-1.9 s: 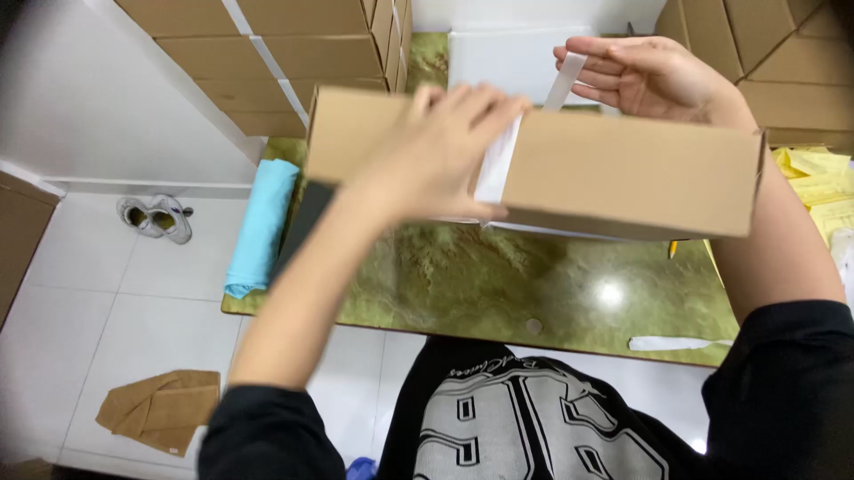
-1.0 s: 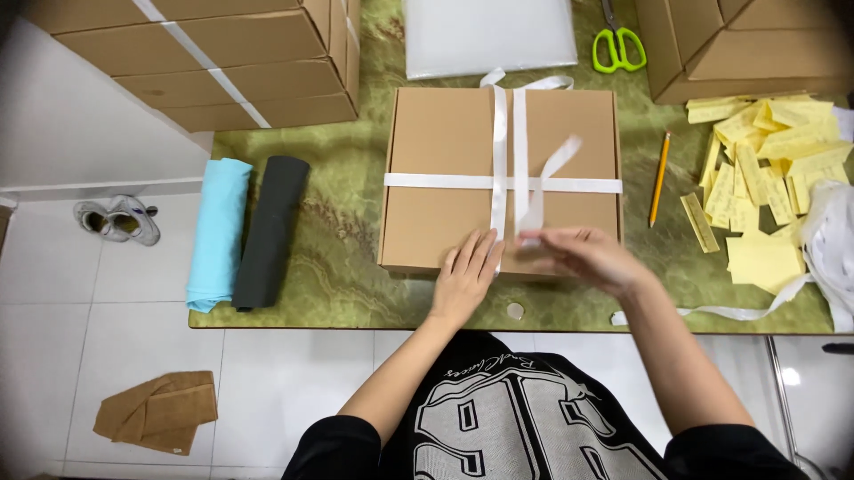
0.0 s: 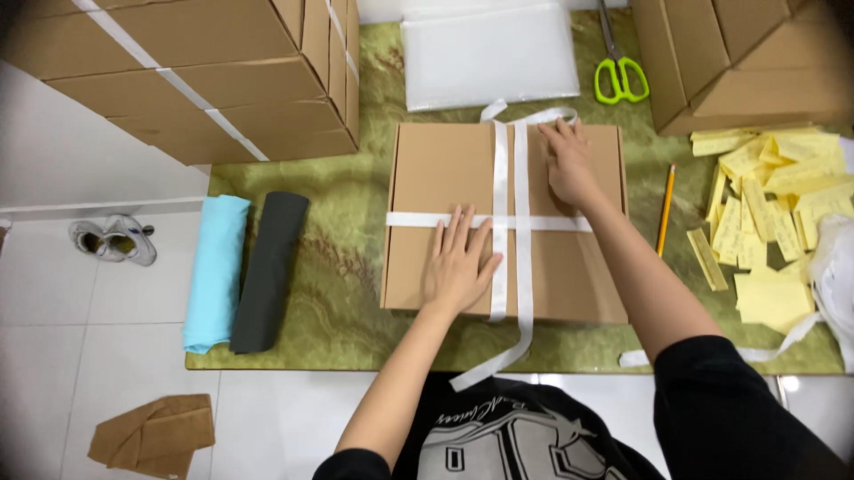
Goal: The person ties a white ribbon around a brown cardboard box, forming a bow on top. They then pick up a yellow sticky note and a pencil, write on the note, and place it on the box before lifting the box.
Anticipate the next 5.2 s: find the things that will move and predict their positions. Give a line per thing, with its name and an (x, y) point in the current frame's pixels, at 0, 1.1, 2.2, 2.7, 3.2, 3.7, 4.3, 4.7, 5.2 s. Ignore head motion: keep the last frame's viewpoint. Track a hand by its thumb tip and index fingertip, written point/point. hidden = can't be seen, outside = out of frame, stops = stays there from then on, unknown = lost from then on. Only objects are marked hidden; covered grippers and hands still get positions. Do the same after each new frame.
flat brown cardboard box: (504, 220) (504, 220) (504, 220) (504, 220) (504, 220) (504, 220) (527, 278) (521, 293) (516, 308)
white ribbon length: (511, 223) (515, 237) (508, 228) (513, 237) (514, 257) (520, 271) (519, 273) (518, 292) (510, 306)
left hand: (502, 257)/(491, 221) (516, 131)/(520, 124) (473, 212)/(491, 195) (488, 245)/(495, 216) (506, 270)/(496, 238) (514, 283)/(509, 256) (506, 288)/(500, 256) (512, 327)/(509, 292) (512, 372)/(511, 338)
right hand: (550, 159)/(538, 126) (525, 138)/(518, 119) (530, 130)/(526, 124) (534, 143)/(531, 145) (530, 168)/(525, 173) (531, 198)/(519, 197) (549, 290)/(550, 269) (529, 376)/(530, 371) (528, 405)/(523, 412)

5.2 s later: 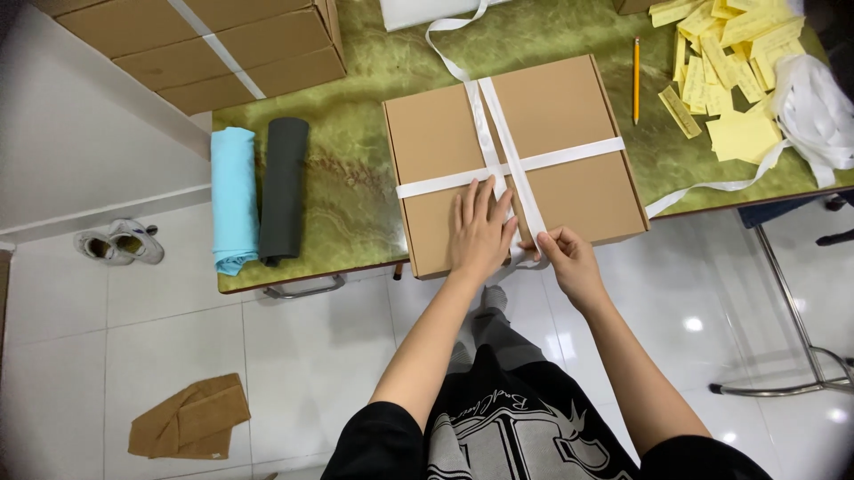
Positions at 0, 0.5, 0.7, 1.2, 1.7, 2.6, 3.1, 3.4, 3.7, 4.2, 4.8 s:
flat brown cardboard box: (511, 165) (511, 179) (510, 182) (504, 174) (486, 133) (488, 138) (486, 149) stops
white ribbon length: (506, 167) (507, 189) (506, 188) (501, 174) (481, 121) (478, 141) stops
left hand: (516, 219)/(511, 192) (513, 236)/(505, 204) (511, 231)/(501, 197) (503, 202)/(490, 172) (478, 150)/(468, 121) (476, 159)/(471, 135) (476, 169)/(472, 143) (477, 169)/(473, 143) (477, 167)/(460, 139) (479, 161)/(466, 134) (486, 155)/(477, 143)
right hand: (533, 231)/(531, 242) (531, 274)/(531, 286) (532, 272)/(533, 283) (526, 255)/(529, 269) (503, 193)/(506, 205) (504, 233)/(510, 247) (511, 247)/(510, 259) (527, 252)/(534, 245) (505, 176)/(513, 168) (492, 176)/(499, 182) (508, 180)/(507, 179)

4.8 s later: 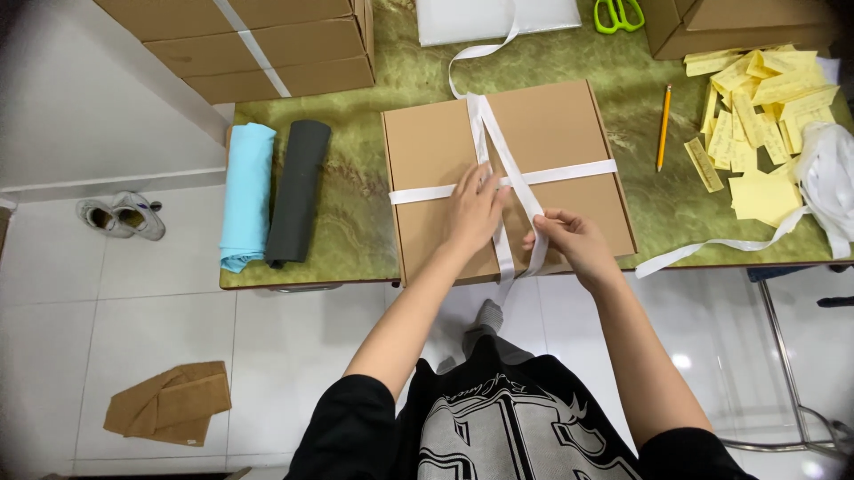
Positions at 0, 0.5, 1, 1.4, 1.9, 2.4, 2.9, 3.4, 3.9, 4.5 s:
left hand: (507, 189)/(499, 174) (546, 124)/(550, 138) (499, 121)/(498, 120) (504, 155)/(494, 133) (499, 124)/(500, 124) (482, 150)/(486, 140) (510, 196)/(505, 194) (522, 231)/(508, 204) (481, 275)/(498, 246) (484, 273)/(489, 241)
right hand: (527, 220)/(526, 216) (538, 253)/(540, 250) (529, 82)/(526, 83) (516, 64)/(517, 69) (505, 134)/(505, 134) (506, 147)/(511, 149) (511, 169)/(515, 165) (517, 230)/(516, 226) (526, 338)/(527, 339) (538, 360)/(540, 355)

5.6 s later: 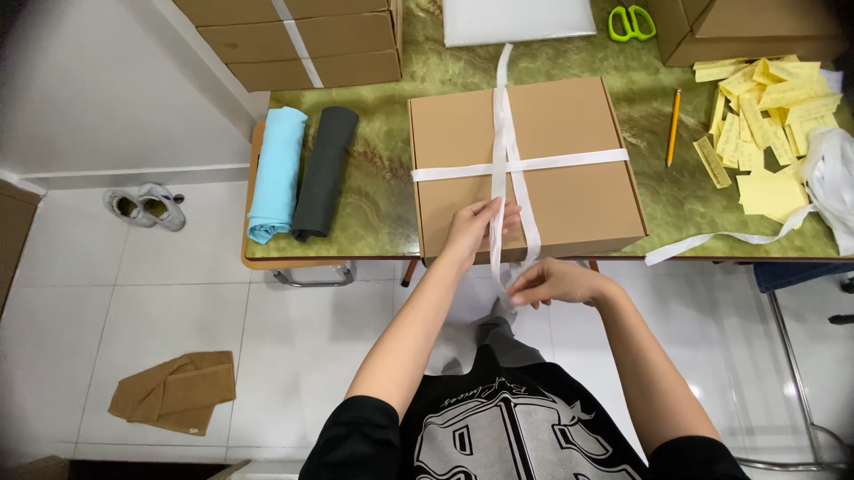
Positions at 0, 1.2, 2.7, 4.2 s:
left hand: (503, 198)/(508, 201) (518, 265)/(514, 260) (498, 147)/(490, 134) (507, 101)/(503, 112)
right hand: (514, 304)/(509, 299) (514, 212)/(520, 193) (515, 175)/(501, 184) (503, 21)/(501, 21)

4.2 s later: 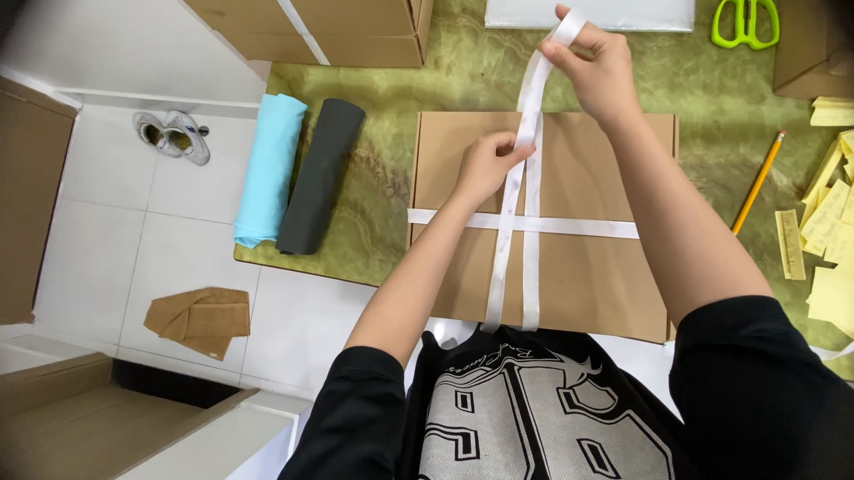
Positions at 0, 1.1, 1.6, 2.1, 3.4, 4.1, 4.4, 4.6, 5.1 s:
white ribbon length: (518, 221) (526, 223) (527, 223) (525, 229) (523, 255) (515, 253) (522, 236) stops
left hand: (532, 147)/(524, 159) (505, 269)/(495, 256) (519, 288)/(506, 285) (511, 280)/(500, 262) (500, 342)/(508, 297) (497, 342)/(509, 301) (498, 343)/(515, 288) (508, 322)/(514, 286) (511, 280)/(496, 267)
right hand: (543, 46)/(541, 43) (524, 170)/(532, 170) (527, 166)/(538, 154) (520, 272)/(542, 268) (535, 326)/(530, 340) (523, 346)/(521, 359) (518, 341)/(516, 350) (509, 352)/(512, 357) (545, 227)/(534, 211)

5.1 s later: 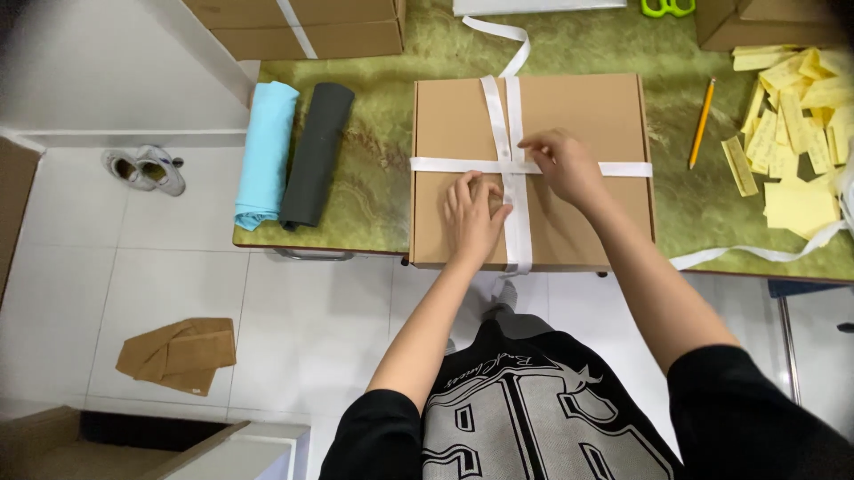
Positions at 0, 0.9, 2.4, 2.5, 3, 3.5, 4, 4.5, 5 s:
white ribbon length: (512, 167) (509, 161) (512, 166) (510, 169) (511, 165) (513, 167) (513, 170) (506, 163) (505, 151)
left hand: (510, 211)/(495, 198) (511, 181)/(507, 174) (498, 159)/(495, 164) (496, 163)/(492, 166) (499, 160)/(497, 158) (493, 167)/(514, 167) (492, 169)/(510, 172) (490, 168)/(495, 159) (478, 139)/(474, 155)
right hand: (534, 155)/(522, 142) (503, 157)/(506, 150) (550, 177)/(560, 175) (557, 193)/(567, 190) (534, 223)/(538, 223) (626, 226)/(642, 240) (530, 189)/(542, 189) (551, 203)/(547, 215) (561, 135)/(559, 156)

